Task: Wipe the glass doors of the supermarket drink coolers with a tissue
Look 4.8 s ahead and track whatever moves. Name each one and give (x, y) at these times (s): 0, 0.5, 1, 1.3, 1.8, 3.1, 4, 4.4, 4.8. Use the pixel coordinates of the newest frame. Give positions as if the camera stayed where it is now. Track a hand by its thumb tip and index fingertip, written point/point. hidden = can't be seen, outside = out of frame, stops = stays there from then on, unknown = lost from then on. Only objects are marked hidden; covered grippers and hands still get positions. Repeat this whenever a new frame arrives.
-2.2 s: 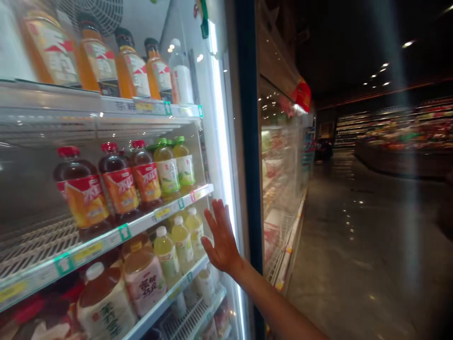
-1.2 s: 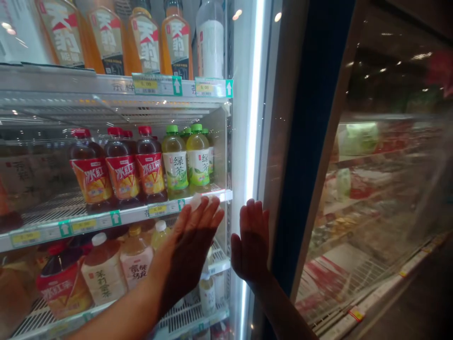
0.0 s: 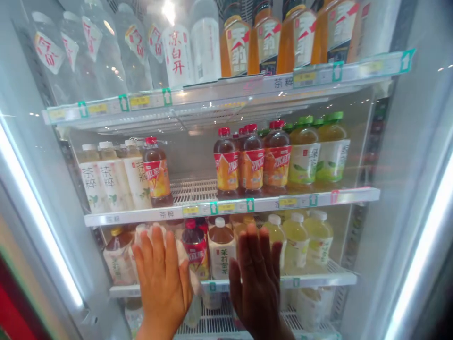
white tissue: (166, 250) (110, 281) (112, 260) (157, 267) (228, 213) (231, 216) (383, 160) (425, 181) (313, 204)
left hand: (182, 261)/(172, 240) (128, 270)/(103, 256) (133, 266)/(106, 250) (172, 265)/(159, 245) (249, 234)/(259, 206) (249, 245)/(267, 222) (393, 215)/outside (430, 223)/outside (320, 235)/(363, 204)
right hand: (235, 257)/(244, 237) (226, 255)/(235, 236) (226, 257)/(233, 240) (227, 259)/(235, 240) (281, 234)/(304, 210) (314, 218)/(348, 187) (420, 229)/(441, 191) (446, 237)/outside (406, 237)/outside

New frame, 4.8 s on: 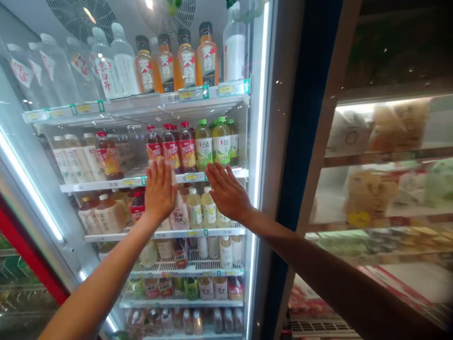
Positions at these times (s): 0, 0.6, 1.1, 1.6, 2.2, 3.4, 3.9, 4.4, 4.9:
white tissue: (161, 173) (109, 201) (44, 200) (104, 221) (118, 201) (159, 160) (133, 177) (112, 176) (67, 156)
left hand: (178, 191)/(174, 172) (119, 203)/(110, 185) (72, 205)/(46, 191) (107, 218)/(98, 204) (136, 211)/(121, 197) (179, 188)/(177, 167) (143, 186)/(140, 167) (118, 180)/(113, 161) (85, 161)/(61, 139)
right hand: (211, 190)/(205, 171) (160, 194)/(147, 176) (162, 194)/(147, 177) (163, 194)/(147, 178) (189, 208)/(181, 193) (228, 221)/(227, 205) (205, 196)/(204, 177) (145, 167)/(134, 138) (98, 156)/(89, 128)

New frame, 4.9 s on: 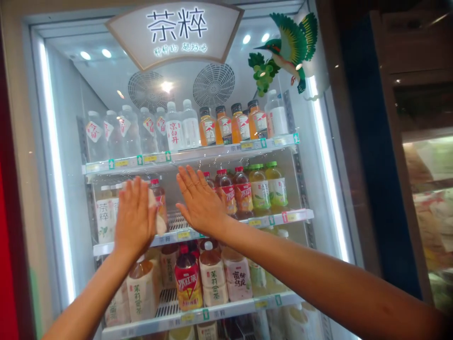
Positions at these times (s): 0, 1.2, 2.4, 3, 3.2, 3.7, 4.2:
white tissue: (147, 206) (153, 205) (279, 162) (262, 203) (216, 188) (169, 217) (114, 209)
left hand: (159, 210)/(151, 187) (168, 213)/(165, 189) (283, 171)/(298, 143) (253, 197)/(269, 171) (220, 196)/(224, 169) (172, 215)/(173, 191) (129, 211)/(122, 187)
right hand: (176, 204)/(176, 175) (181, 216)/(169, 188) (305, 184)/(299, 157) (290, 181)/(292, 151) (264, 181)/(267, 150) (212, 199)/(204, 170) (176, 201)/(164, 172)

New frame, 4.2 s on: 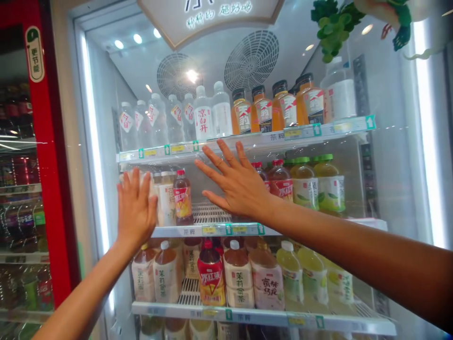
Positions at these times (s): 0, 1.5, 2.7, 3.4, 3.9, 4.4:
white tissue: (142, 196) (312, 261) (303, 219) (207, 244) (195, 264) (193, 246)
left hand: (155, 200)/(149, 175) (324, 261)/(352, 238) (320, 244)/(349, 219) (232, 262)/(240, 242) (205, 263)/(212, 245) (210, 258)/(216, 238)
right hand: (204, 194)/(192, 161) (350, 268)/(361, 238) (368, 255)/(406, 228) (295, 256)/(326, 234) (251, 257)/(254, 236) (250, 257)/(255, 237)

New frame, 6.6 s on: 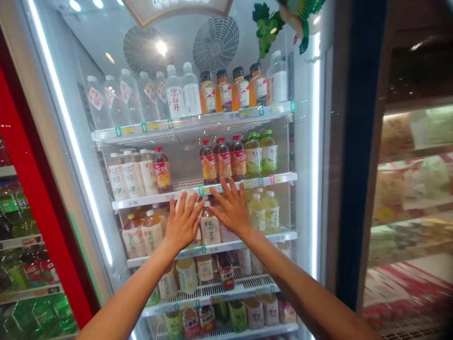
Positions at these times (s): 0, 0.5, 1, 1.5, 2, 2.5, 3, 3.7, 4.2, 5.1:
white tissue: (185, 212) (207, 181) (218, 184) (212, 208) (181, 194) (181, 217) (200, 212) (218, 225) (188, 217) (206, 241)
left hand: (198, 208)/(202, 190) (224, 199)/(228, 179) (230, 193)/(234, 172) (223, 208)/(231, 192) (196, 201)/(197, 183) (189, 213)/(189, 196) (212, 211)/(218, 193) (228, 230)/(241, 215) (205, 230)/(214, 215) (213, 238)/(221, 224)
right hand: (208, 207)/(206, 188) (243, 197)/(241, 178) (245, 197)/(249, 174) (245, 198)/(243, 179) unknown

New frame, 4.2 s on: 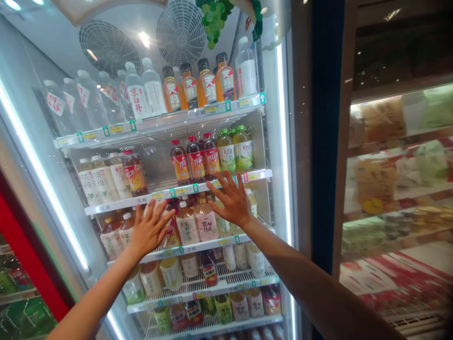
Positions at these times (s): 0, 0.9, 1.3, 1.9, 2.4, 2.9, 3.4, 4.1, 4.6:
white tissue: (152, 223) (170, 245) (189, 231) (213, 210) (223, 209) (221, 250) (177, 243) (127, 269) (108, 250)
left hand: (173, 234)/(178, 219) (181, 242)/(184, 228) (200, 225)/(204, 210) (227, 224)/(235, 208) (234, 217)/(245, 201) (230, 245)/(244, 232) (191, 245)/(193, 232) (145, 258)/(139, 247) (125, 258)/(116, 246)
right hand: (209, 201)/(205, 182) (210, 200)/(205, 182) (212, 203)/(208, 186) (250, 224)/(256, 209) (251, 225)/(256, 210) (251, 226)/(256, 211) (248, 228)/(255, 212) (197, 245)/(208, 232) (183, 247)/(195, 235)

